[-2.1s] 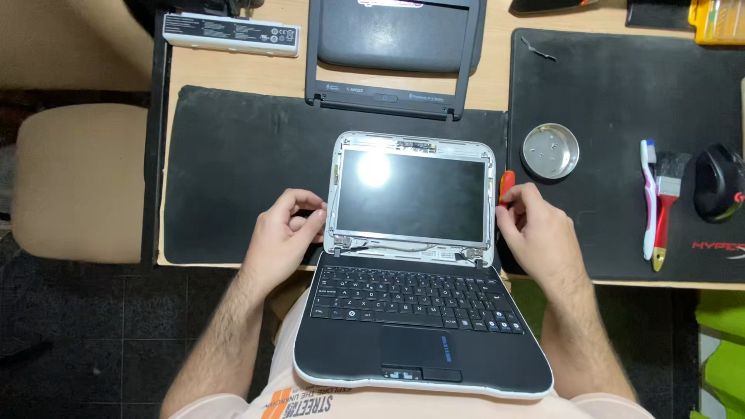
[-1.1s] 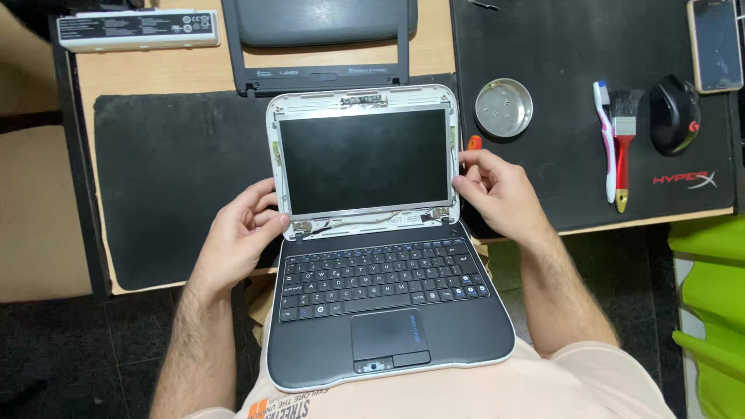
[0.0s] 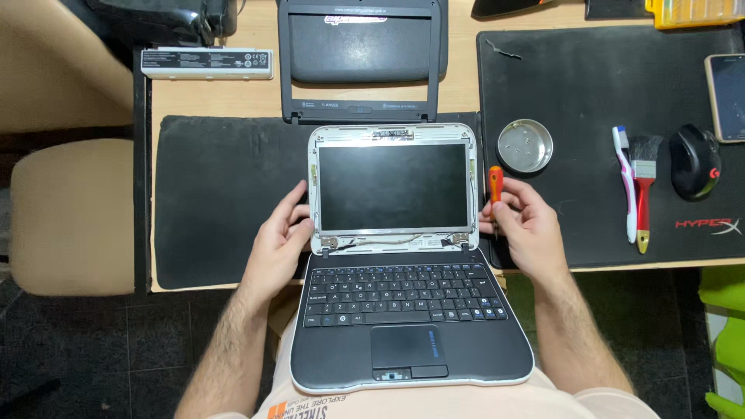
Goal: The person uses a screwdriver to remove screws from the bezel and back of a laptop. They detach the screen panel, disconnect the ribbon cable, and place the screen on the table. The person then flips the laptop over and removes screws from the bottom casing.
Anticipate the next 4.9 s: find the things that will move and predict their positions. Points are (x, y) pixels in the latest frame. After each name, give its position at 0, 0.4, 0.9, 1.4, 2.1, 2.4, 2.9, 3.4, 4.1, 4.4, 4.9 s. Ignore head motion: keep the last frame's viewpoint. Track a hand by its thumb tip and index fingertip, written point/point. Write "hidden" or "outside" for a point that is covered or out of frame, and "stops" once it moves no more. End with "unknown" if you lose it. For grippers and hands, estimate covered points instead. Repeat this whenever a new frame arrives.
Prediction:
orange-handled screwdriver: (496, 192) (484, 210) (498, 193) (489, 142) (488, 146) (487, 147) (481, 151) (478, 154) (485, 154) (487, 150) (481, 154)
black and white laptop: (396, 258) (399, 272) (394, 278) stops
laptop screen panel: (392, 187) (395, 203) (391, 212) stops
left hand: (306, 224)/(301, 183) (312, 237)/(312, 198) (309, 193)/(309, 175) (422, 199)/(424, 170) (421, 195)/(420, 175) (421, 194)/(420, 176) (421, 192)/(416, 177) (421, 195)/(417, 178) (421, 196)/(416, 179) (425, 196)/(422, 177) (421, 200)/(422, 177)
right hand: (497, 205)/(496, 181) (488, 225)/(484, 200) (496, 208)/(515, 165) (477, 148)/(501, 115) (477, 151)/(500, 120) (475, 153)/(499, 123) (475, 141)/(486, 127) (489, 142)/(483, 138) (487, 148)/(490, 134) (495, 145)/(493, 128) (491, 141)/(484, 138)

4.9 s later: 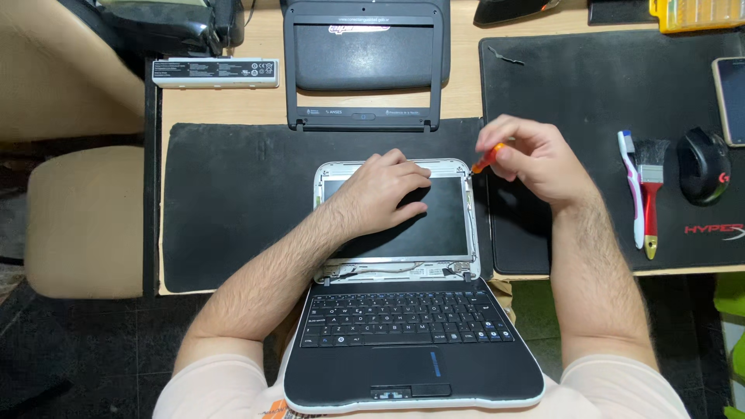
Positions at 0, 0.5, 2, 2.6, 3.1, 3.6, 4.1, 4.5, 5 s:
orange-handled screwdriver: (484, 162) (485, 158) (557, 118) (567, 105) (396, 155) (316, 151) (317, 159) (307, 170) (316, 166)
left hand: (425, 207)/(426, 184) (426, 214)/(424, 187) (425, 217)/(427, 184) (417, 211)/(421, 184) (316, 171)/(327, 165) (311, 186)/(317, 182) (315, 186)/(312, 184) (317, 186)/(308, 186) (311, 187)/(308, 180)
right hand: (493, 149)/(487, 146) (502, 145)/(478, 132) (532, 131)/(537, 129) (547, 110)/(550, 113) (388, 176)/(378, 140) (311, 165)/(304, 128) (315, 171)/(302, 142) (313, 163)/(285, 166) (314, 162)/(306, 149)

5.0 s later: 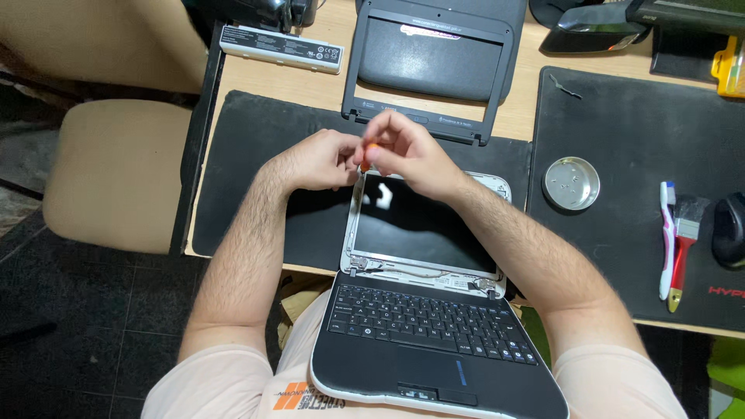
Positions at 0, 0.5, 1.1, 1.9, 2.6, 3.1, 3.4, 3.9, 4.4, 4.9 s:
orange-handled screwdriver: (368, 157) (367, 155) (371, 156) (369, 148) (424, 151) (627, 166) (647, 169) (545, 252) (544, 259) (537, 272)
left hand: (352, 176)/(351, 169) (347, 186)/(355, 170) (344, 186)/(348, 172) (352, 187)/(357, 171) (352, 180)/(367, 162) (356, 170)/(369, 160) (358, 168)/(367, 165) (397, 174)/(409, 174) (416, 198)/(418, 201) (416, 204)/(419, 204)
right hand: (367, 153)/(361, 138) (372, 141)/(357, 140) (363, 159)/(358, 145) (375, 137)/(356, 122) (439, 132)/(422, 123) (595, 167)/(608, 159) (622, 165)/(625, 167) (521, 260)/(578, 221) (522, 264)/(568, 235) (541, 277)/(541, 261)

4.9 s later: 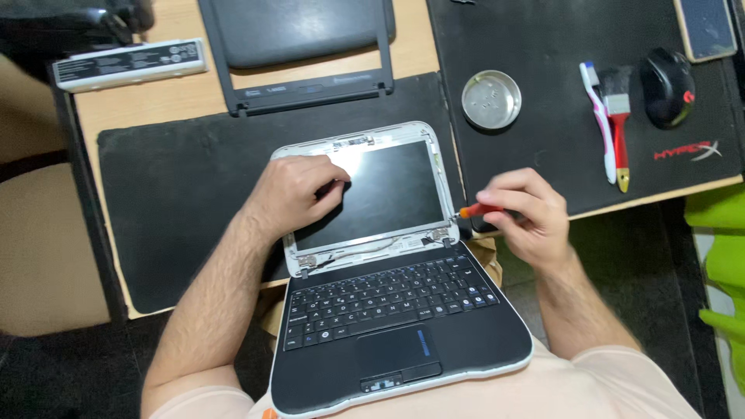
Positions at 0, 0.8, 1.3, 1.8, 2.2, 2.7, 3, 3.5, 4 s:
orange-handled screwdriver: (478, 209) (479, 210) (478, 207) (476, 213) (475, 208) (478, 201) (475, 193) (544, 109) (567, 75)
left hand: (343, 183)/(345, 182) (343, 182)/(342, 182) (343, 181)/(341, 183) (343, 181)/(340, 182) (346, 184)/(344, 185) (394, 232)/(402, 219) (393, 234)/(401, 220) (390, 236)/(400, 219) (342, 194)/(344, 188)
right hand: (483, 213)/(479, 197) (493, 214)/(491, 199) (507, 193)/(481, 196) (490, 218)/(487, 202) (498, 201)/(477, 196) (471, 220)/(478, 177) (485, 189)/(467, 168) (532, 108)/(553, 91) (537, 75)/(551, 73)

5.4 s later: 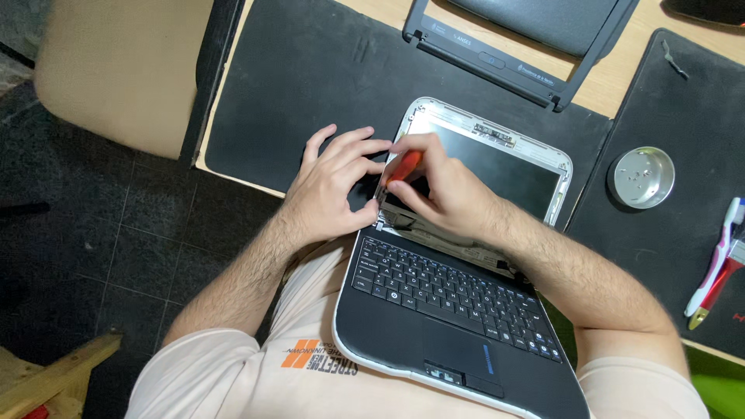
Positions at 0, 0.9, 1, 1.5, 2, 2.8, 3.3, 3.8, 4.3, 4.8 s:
orange-handled screwdriver: (402, 171) (384, 187) (391, 191) (396, 180) (396, 178) (393, 172) (402, 163) (401, 165) (506, 164) (736, 203)
left hand: (374, 205)/(384, 173) (381, 205)/(380, 177) (381, 202)/(382, 178) (379, 199)/(374, 182) (380, 199)/(373, 184) (377, 203)/(369, 185) (378, 205)/(378, 178) (378, 203)/(382, 176) (383, 200)/(389, 165) (387, 184)/(390, 161)
right hand: (390, 184)/(392, 148) (398, 181)/(366, 176) (384, 206)/(376, 175) (403, 168)/(372, 172) (386, 192)/(378, 174) (402, 162)/(370, 146) (402, 157)/(387, 135) (398, 158)/(388, 142) (525, 155)/(511, 139) (699, 180)/(705, 191)

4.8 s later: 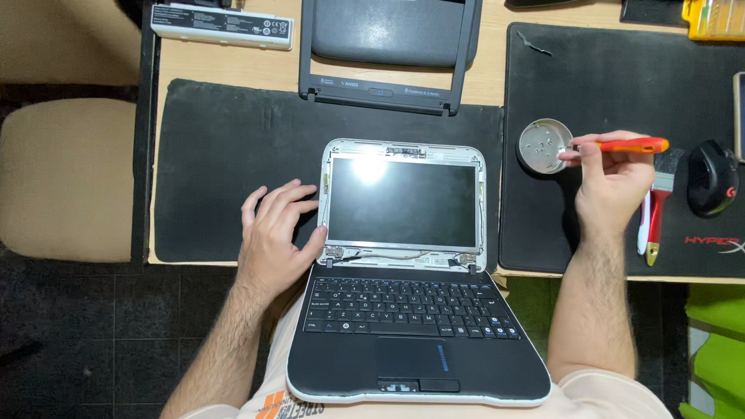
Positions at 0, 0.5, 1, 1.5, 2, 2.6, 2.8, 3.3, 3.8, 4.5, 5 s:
orange-handled screwdriver: (620, 145) (619, 150) (518, 180) (510, 172) (517, 176) (524, 202) (527, 216) (540, 224) (563, 216) (562, 208) (583, 266)
black and white laptop: (400, 271) (400, 271) (400, 271) (400, 271) (400, 271) (400, 271) (400, 271) (402, 272) (404, 251) (408, 228) (406, 254)
laptop screen panel: (402, 203) (402, 203) (402, 203) (402, 203) (405, 202) (407, 202) (409, 203) (410, 204) (418, 187) (421, 172) (420, 231)
left hand: (322, 227)/(318, 206) (320, 222)/(317, 209) (325, 190)/(321, 172) (361, 179)/(350, 160) (373, 158)/(350, 155) (361, 203)/(341, 160) (347, 205)/(335, 159) (339, 215)/(330, 164) (326, 191)/(319, 144) (329, 169)/(330, 136) (329, 235)/(330, 232)
right hand: (585, 136)/(594, 143) (595, 142)/(579, 157) (504, 190)/(503, 202) (497, 169)/(486, 168) (499, 172)/(486, 164) (487, 204)/(511, 218) (490, 211)/(508, 229) (501, 211)/(518, 233) (516, 192)/(536, 219) (517, 176)/(534, 209) (507, 235)/(549, 268)

